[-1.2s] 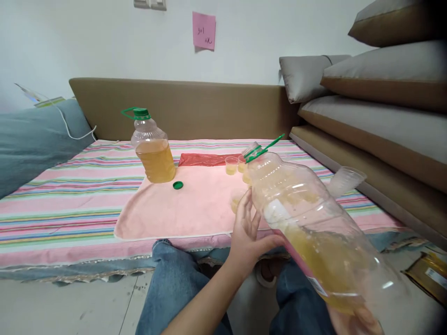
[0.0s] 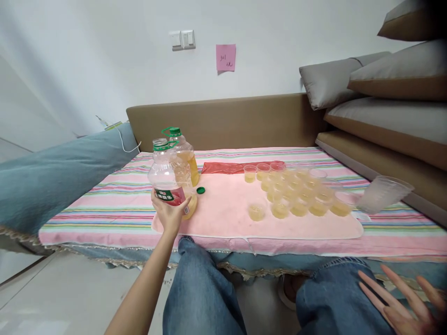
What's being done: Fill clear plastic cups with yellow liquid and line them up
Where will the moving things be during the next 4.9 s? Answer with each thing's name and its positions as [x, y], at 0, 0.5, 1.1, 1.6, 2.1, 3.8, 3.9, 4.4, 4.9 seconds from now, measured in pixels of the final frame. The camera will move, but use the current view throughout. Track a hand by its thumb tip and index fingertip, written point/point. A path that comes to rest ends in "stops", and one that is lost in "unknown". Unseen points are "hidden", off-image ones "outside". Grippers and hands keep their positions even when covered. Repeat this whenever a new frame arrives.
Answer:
clear plastic cup of yellow liquid: [257, 207] [257, 207] [256, 206] [251, 192] [251, 176] stops
stack of clear plastic cups: [383, 195] [383, 195] [383, 195] [383, 195] [383, 195] hidden [393, 192] [287, 210] [281, 221]
left hand: [190, 197]/[154, 187] [192, 196]/[154, 187] [261, 214]/[242, 190] [259, 198]/[244, 178] [257, 183]/[243, 169] [245, 185]/[249, 195] [244, 185]/[249, 194] [263, 197]/[257, 187] [271, 206]/[257, 188]

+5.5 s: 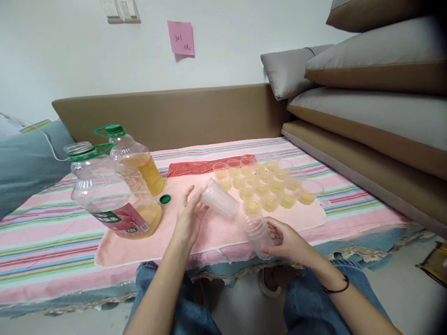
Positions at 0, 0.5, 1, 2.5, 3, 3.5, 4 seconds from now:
stack of clear plastic cups: [258, 235] [358, 181] [333, 181] [357, 197] stops
empty clear plastic cup: [220, 200] [208, 194] [226, 205] [224, 211] [224, 210] [227, 214] [227, 214]
left hand: [201, 192]/[194, 186] [192, 189]/[187, 184] [211, 195]/[202, 187] [231, 211]/[210, 193] [232, 214]/[211, 193] [163, 196]/[118, 194] [141, 205]/[82, 206]
right hand: [260, 248]/[256, 226] [341, 181]/[358, 182] [332, 182]/[350, 180] [338, 195]/[395, 188] [336, 198]/[389, 188] unknown

